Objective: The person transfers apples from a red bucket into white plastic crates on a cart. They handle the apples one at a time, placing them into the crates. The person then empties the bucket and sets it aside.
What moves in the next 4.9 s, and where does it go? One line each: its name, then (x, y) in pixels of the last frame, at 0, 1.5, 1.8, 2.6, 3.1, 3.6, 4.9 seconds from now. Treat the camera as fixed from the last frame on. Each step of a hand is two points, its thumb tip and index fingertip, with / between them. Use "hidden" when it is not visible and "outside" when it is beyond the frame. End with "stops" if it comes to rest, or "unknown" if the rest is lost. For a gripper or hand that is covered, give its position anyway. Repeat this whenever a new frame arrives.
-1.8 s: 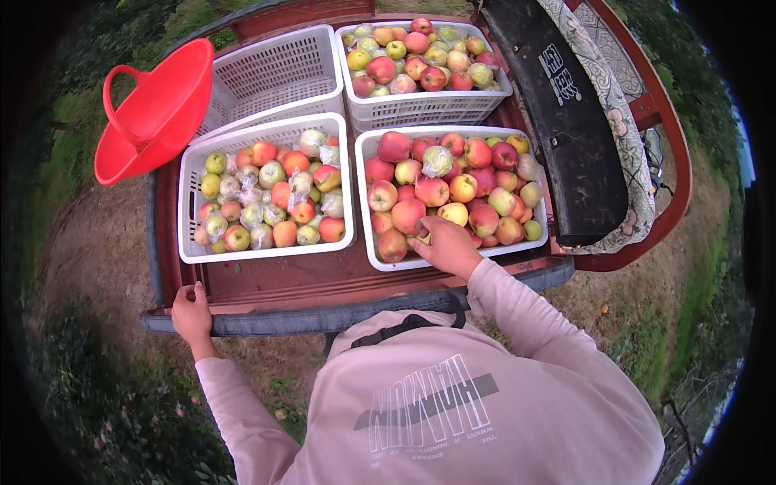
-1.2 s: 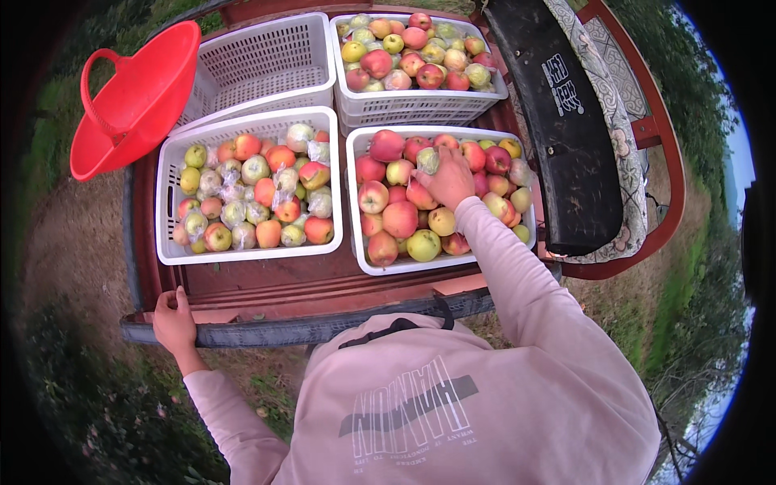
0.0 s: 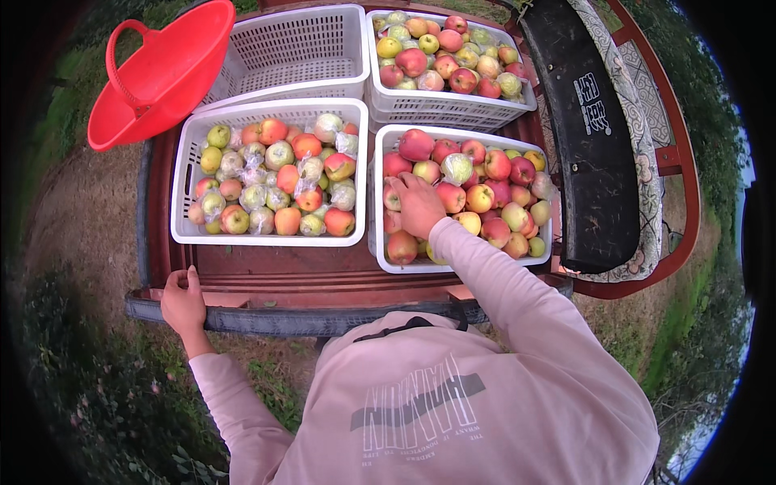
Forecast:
right hand: (392, 213)/(388, 179) (366, 260)/(364, 236) (363, 269)/(353, 238) (372, 266)/(360, 240) (370, 268)/(358, 238) unknown

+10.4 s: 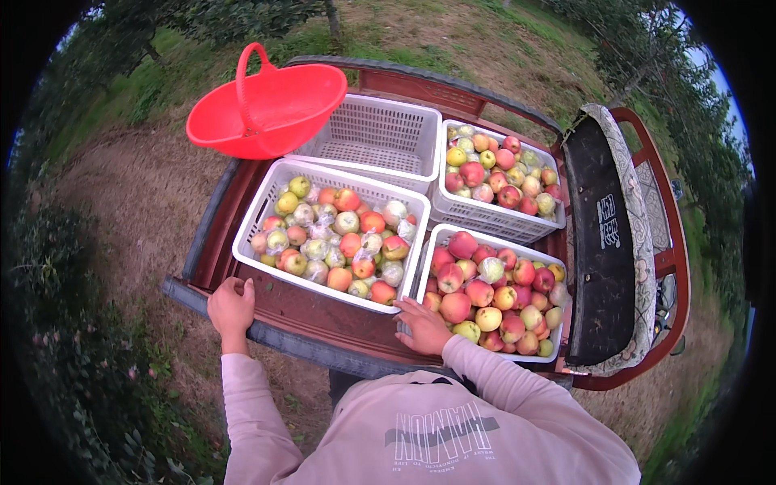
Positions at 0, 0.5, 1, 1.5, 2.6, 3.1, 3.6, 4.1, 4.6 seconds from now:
left hand: (248, 281)/(242, 288) (248, 281)/(241, 289) (250, 281)/(244, 289) (255, 280)/(249, 288) (302, 312)/(298, 312) (301, 341)/(299, 333) (297, 340)/(302, 329) (260, 181)/(254, 162) (273, 100)/(270, 100)
right hand: (400, 337)/(397, 321) (399, 337)/(397, 321) (400, 337)/(398, 322) (404, 334)/(400, 317) (328, 310)/(340, 305) (322, 314)/(338, 316) (315, 317)/(339, 317) (310, 314)/(324, 322) (306, 310)/(322, 316)

